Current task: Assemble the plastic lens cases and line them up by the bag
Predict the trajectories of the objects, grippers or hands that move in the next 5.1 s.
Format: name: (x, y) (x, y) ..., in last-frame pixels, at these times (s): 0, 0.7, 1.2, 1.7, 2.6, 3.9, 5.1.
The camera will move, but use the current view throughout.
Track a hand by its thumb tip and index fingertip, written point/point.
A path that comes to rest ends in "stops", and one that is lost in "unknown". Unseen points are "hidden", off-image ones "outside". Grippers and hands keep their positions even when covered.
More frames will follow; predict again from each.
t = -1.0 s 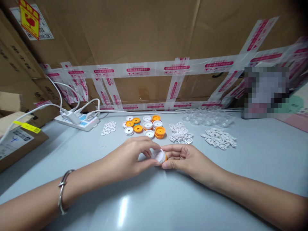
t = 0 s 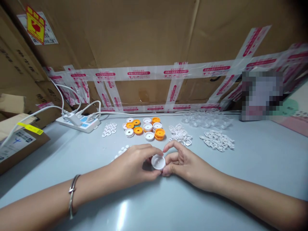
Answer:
white lens holder stem: hidden hidden hidden (168, 141) (160, 141) (163, 149) (165, 152)
left hand: (159, 171)/(163, 163) (157, 171)/(166, 153) (161, 174)/(167, 155) (163, 154)/(162, 144) (153, 145)/(154, 146) (160, 153)/(161, 155) (161, 156)/(162, 157)
right hand: (162, 171)/(166, 152) (203, 135)/(203, 134) (202, 132)/(203, 134) (171, 139)/(174, 141) (182, 134)/(180, 137) (165, 151)/(163, 143) (166, 155)/(164, 146)

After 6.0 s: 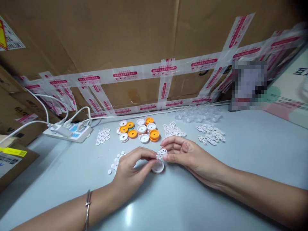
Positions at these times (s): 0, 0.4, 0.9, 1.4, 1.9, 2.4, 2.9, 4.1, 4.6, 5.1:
white perforated lens basket: hidden hidden hidden hidden hidden (175, 142) (172, 135) (160, 153) stops
right hand: (162, 158)/(163, 146) (162, 160)/(164, 150) (163, 162)/(165, 151) (158, 149)/(166, 158) (178, 143)/(174, 143) (177, 140)/(174, 143) (173, 135)/(171, 130) (161, 156)/(159, 151) (160, 160)/(161, 153) (160, 158)/(158, 149)

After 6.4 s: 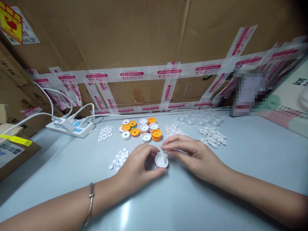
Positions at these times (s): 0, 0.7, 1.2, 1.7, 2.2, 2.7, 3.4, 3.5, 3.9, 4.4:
orange and white lens case cap: (162, 162) (162, 162) (161, 162) (161, 161) (158, 155) (164, 161) stops
clear plastic lens case cup: hidden hidden hidden (189, 120) (188, 119) (167, 147) (164, 152) stops
left hand: (165, 170)/(161, 156) (163, 168)/(158, 155) (164, 171)/(161, 156) (162, 169)/(163, 159) (163, 164)/(161, 152) (171, 169)/(166, 158) (169, 169)/(166, 156) (169, 169)/(166, 156) (169, 167)/(166, 156) (168, 166)/(166, 156)
right hand: (168, 151)/(161, 151) (167, 158)/(159, 165) (166, 161)/(159, 166) (188, 117)/(190, 114) (186, 120)/(188, 118) (170, 145)/(166, 136) (167, 157)/(161, 149) (167, 157)/(162, 150) (165, 157)/(163, 152) (163, 154)/(165, 150)

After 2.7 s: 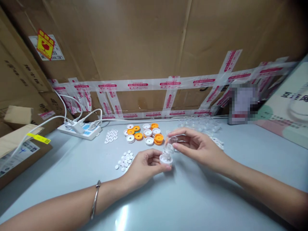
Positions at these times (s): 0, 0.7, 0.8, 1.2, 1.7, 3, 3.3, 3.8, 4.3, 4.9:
clear plastic lens case cup: (169, 147) (167, 152) (167, 152) (166, 152) (165, 152) (165, 152) (166, 154) (166, 151) stops
right hand: (172, 145)/(168, 138) (169, 155)/(164, 149) (169, 155)/(164, 150) (167, 156)/(166, 152) (166, 153)/(167, 150) (169, 147)/(168, 148) (166, 152)/(170, 150) (169, 148)/(169, 149) (164, 154)/(167, 145) (168, 152)/(163, 146)

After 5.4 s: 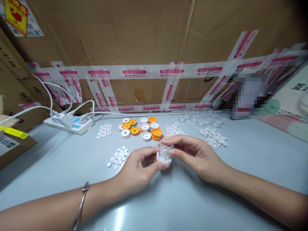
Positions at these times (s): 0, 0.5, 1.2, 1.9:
clear plastic lens case cup: (166, 150) (167, 151) (166, 160) (166, 157)
left hand: (169, 163)/(173, 158) (170, 163)/(170, 156) (172, 169)/(166, 162) (167, 166)/(166, 165)
right hand: (168, 151)/(163, 146) (167, 152)/(167, 147) (160, 164)/(168, 152) (175, 145)/(169, 139)

